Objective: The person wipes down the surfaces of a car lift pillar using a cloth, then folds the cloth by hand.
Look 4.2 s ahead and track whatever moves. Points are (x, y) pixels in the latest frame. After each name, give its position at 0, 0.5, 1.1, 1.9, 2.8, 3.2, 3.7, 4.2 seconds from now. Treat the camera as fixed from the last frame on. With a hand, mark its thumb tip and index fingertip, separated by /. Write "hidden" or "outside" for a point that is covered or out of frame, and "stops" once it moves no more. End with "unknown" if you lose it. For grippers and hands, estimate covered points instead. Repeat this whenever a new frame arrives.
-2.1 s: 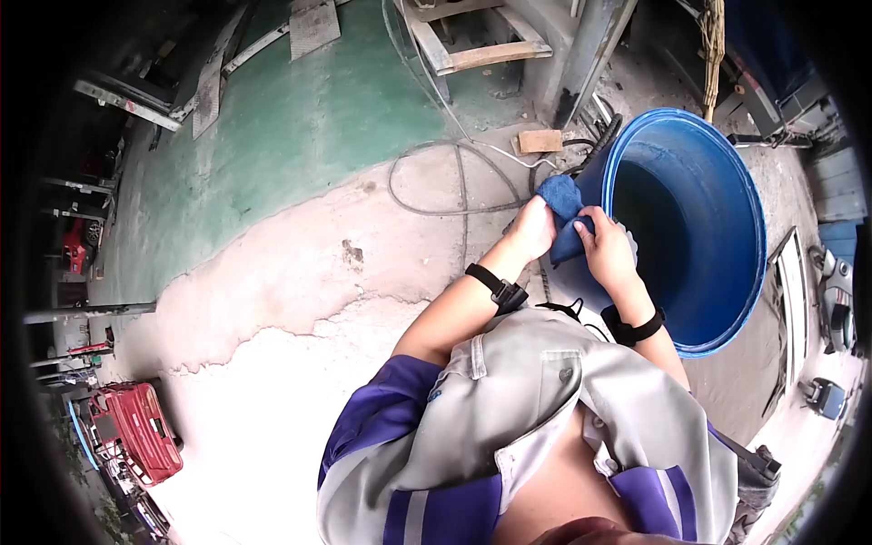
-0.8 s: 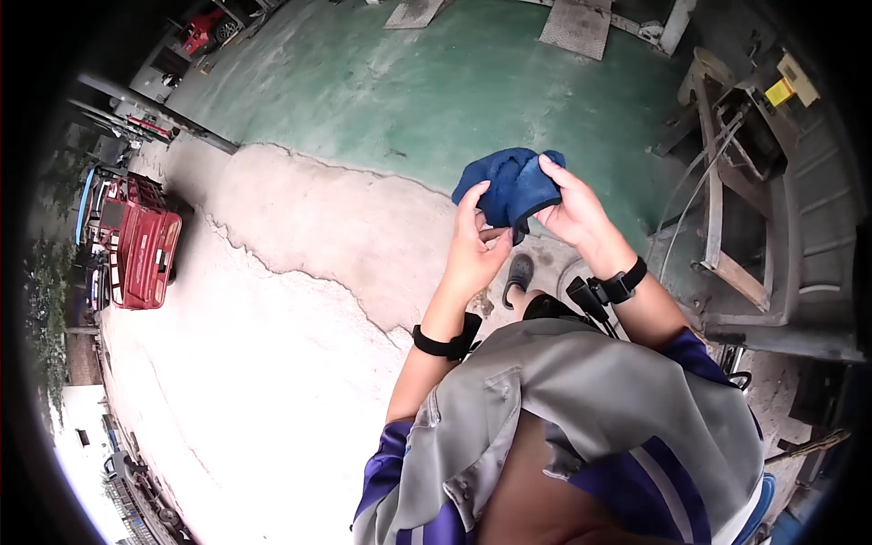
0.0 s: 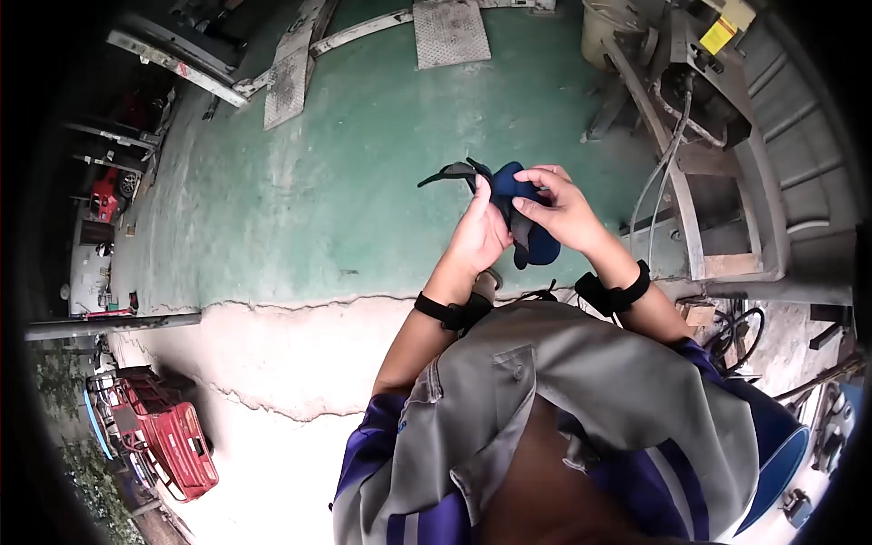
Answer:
blue and gray cloth: (512, 202) (506, 58) outside outside outside outside outside outside
left hand: (481, 176)/(524, 179) (519, 60)/(526, 60) outside outside outside outside outside outside
right hand: (519, 203)/(519, 178) (528, 54)/(531, 59) outside outside outside outside outside outside

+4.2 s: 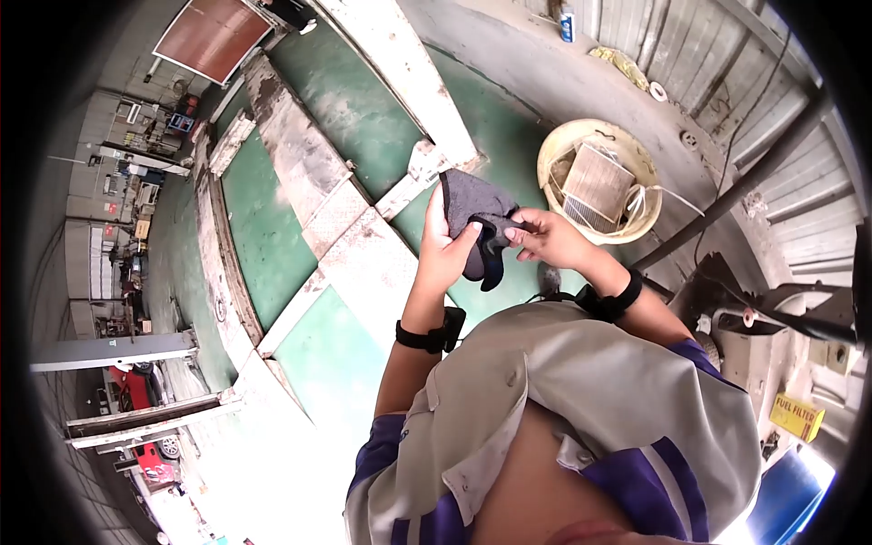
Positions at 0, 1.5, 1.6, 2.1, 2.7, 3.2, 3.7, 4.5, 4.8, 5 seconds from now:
blue and gray cloth: (477, 218) (421, 77) (417, 75) (386, 43) outside outside (374, 3) outside (389, 18) (391, 20)
left hand: (477, 223)/(450, 175) (403, 74)/(404, 66) (395, 67)/(398, 59) (384, 47)/(371, 44) outside outside (378, 16)/(373, 4) (366, 5)/outside (385, 28)/(384, 18) (385, 31)/(384, 18)
right hand: (506, 233)/(510, 237) (445, 72)/(459, 63) (436, 70)/(449, 74) (397, 35)/(396, 29) outside outside (385, 2)/outside outside (398, 16)/(392, 10) (401, 18)/(394, 13)

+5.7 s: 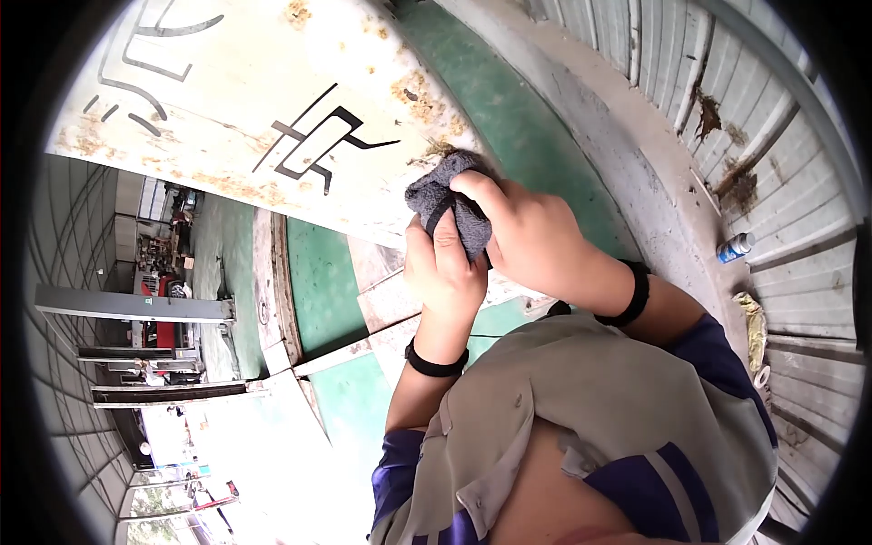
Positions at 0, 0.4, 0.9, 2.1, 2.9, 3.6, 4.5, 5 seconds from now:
blue and gray cloth: (454, 199) (493, 245) (398, 228) (411, 249) (464, 270) (472, 246) (497, 254) (498, 279)
left hand: (466, 222)/(442, 200) (503, 266)/(486, 247) (426, 260)/(360, 245) (453, 272)/(392, 264) (492, 293)/(457, 281) (494, 291)/(467, 268) (502, 278)/(484, 260) (499, 297)/(486, 279)
right hand: (496, 222)/(463, 182) (512, 255)/(496, 229) (459, 265)/(434, 225) (449, 272)/(414, 255) (490, 274)/(465, 271) (501, 258)/(479, 244) (513, 260)/(503, 249) (512, 280)/(495, 267)

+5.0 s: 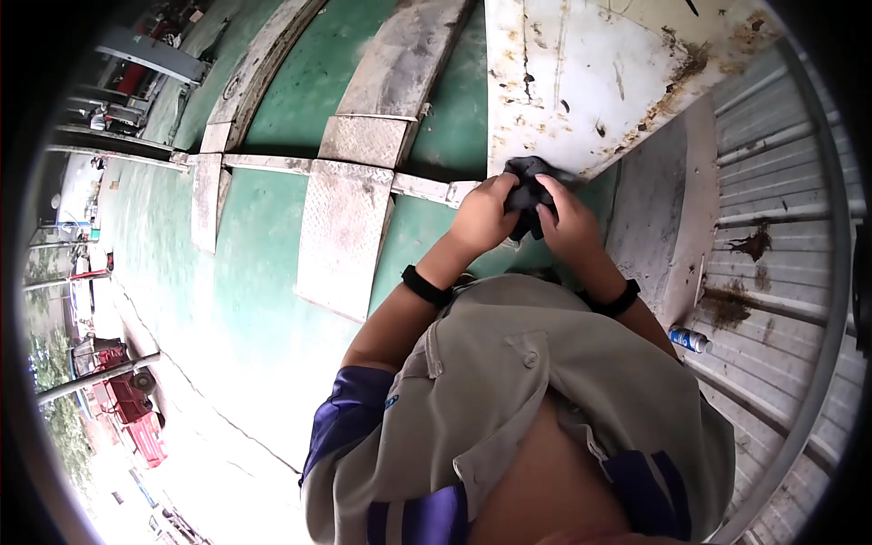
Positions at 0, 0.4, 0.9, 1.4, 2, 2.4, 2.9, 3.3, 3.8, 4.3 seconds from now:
blue and gray cloth: (529, 191) (540, 195) (543, 181) (548, 175) (555, 173) (547, 177) (539, 179) (529, 195) (539, 189) (572, 139)
left hand: (512, 207)/(515, 182) (526, 194)/(522, 188) (528, 189)/(528, 175) (530, 187)/(536, 163) (535, 188)/(543, 161) (525, 196)/(533, 168) (520, 194)/(525, 170) (514, 196)/(518, 183) (525, 197)/(529, 180) (554, 174)/(560, 135)
right hand: (542, 203)/(540, 179) (551, 199)/(550, 186) (555, 187)/(556, 172) (557, 187)/(562, 167) (567, 183)/(568, 167) (562, 183)/(558, 167) (554, 183)/(552, 168) (542, 200)/(546, 195) (549, 197)/(551, 189) (594, 159)/(594, 131)

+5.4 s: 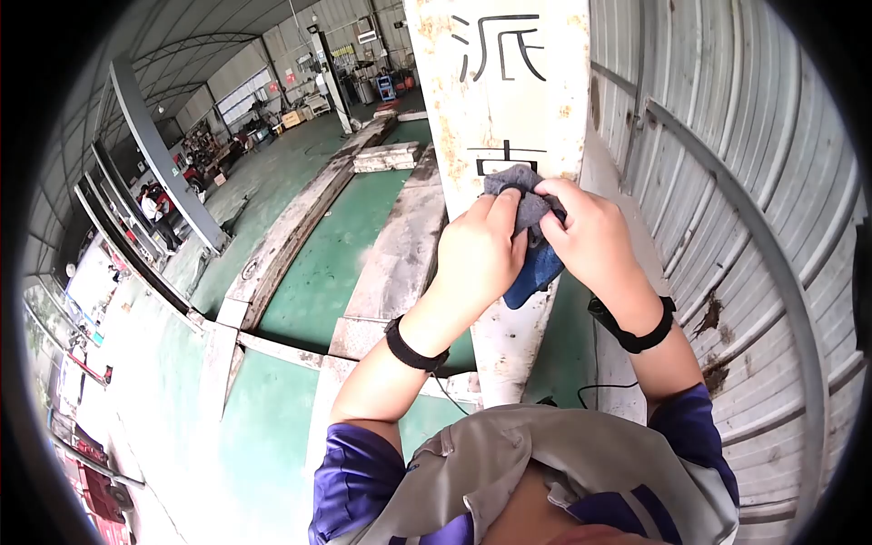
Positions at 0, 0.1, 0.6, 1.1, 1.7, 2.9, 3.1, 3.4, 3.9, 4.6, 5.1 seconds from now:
blue and gray cloth: (529, 218) (530, 185) (541, 222) (560, 115) (464, 346) (235, 456) (216, 448) (195, 438) (158, 455) (139, 447) (133, 399)
left hand: (516, 231)/(514, 192) (517, 202)/(513, 158) (533, 262)/(533, 213) (552, 149)/(552, 94) (451, 368)/(461, 335) (241, 465)/(230, 451) (218, 464)/(214, 454) (188, 461)/(185, 455) (146, 473)/(145, 472) (126, 464)/(126, 461) (123, 417)/(123, 415)
right hand: (549, 213)/(546, 190) (552, 180)/(549, 151) (562, 243)/(547, 202) (584, 137)/(572, 93) (682, 459)/(670, 457) (244, 469)/(226, 443) (229, 460)/(209, 440) (207, 434)/(193, 419) (169, 438)/(162, 431) (142, 410)/(140, 415) (137, 368)/(136, 373)

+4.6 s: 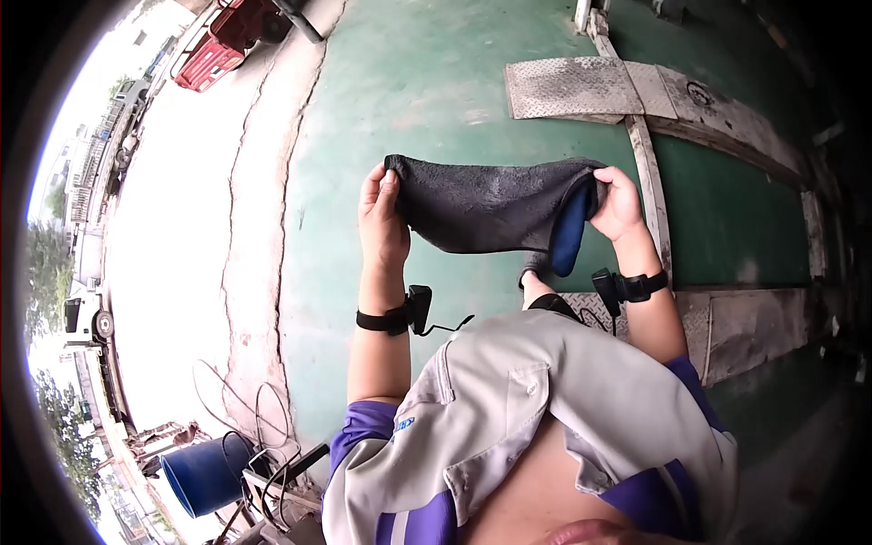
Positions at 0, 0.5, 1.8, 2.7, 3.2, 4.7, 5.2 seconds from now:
blue and gray cloth: (493, 207) (547, 63) outside outside outside outside outside
left hand: (389, 175)/(392, 161) (478, 49)/(480, 43) outside outside outside outside outside
right hand: (597, 169)/(576, 163) (610, 46)/(598, 46) outside outside outside outside outside

